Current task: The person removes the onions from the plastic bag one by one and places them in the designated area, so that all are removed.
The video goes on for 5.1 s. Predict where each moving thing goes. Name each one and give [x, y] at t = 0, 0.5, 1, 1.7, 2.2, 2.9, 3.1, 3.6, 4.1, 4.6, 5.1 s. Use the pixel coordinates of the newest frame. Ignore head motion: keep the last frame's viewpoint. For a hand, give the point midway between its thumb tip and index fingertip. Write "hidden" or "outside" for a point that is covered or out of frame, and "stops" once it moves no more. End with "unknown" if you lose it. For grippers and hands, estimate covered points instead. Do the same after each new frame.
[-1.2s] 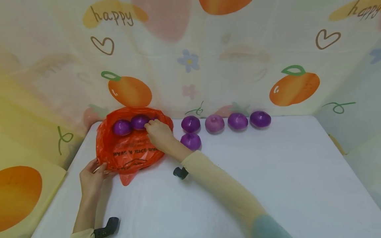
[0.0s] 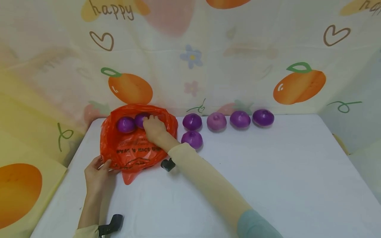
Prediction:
purple onion: hidden [149, 137] [148, 139] [142, 139] [145, 137] [179, 131] [187, 129] [211, 133] [217, 140] stops
right hand: [145, 128] [142, 135] [145, 137] [139, 138] [141, 136] [175, 130] [183, 129] [207, 131] [213, 137] [214, 131] [185, 131]

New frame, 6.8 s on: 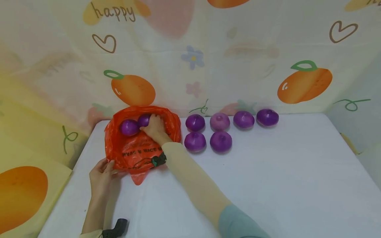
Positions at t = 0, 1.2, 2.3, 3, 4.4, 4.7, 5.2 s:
dark purple onion: [146, 122] [150, 129] [205, 131] [245, 133] [247, 140] stops
right hand: [143, 122] [146, 129] [202, 131] [241, 133] [219, 130] [196, 140] [159, 138]

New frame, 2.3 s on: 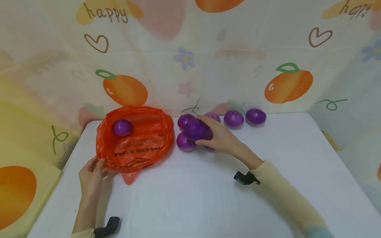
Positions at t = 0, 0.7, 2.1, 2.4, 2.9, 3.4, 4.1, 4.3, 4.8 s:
dark purple onion: [196, 129] [235, 131] [237, 138] stops
right hand: [193, 130] [231, 131] [209, 128] [188, 139] [151, 136] [123, 128] [119, 128] [120, 130] [123, 128]

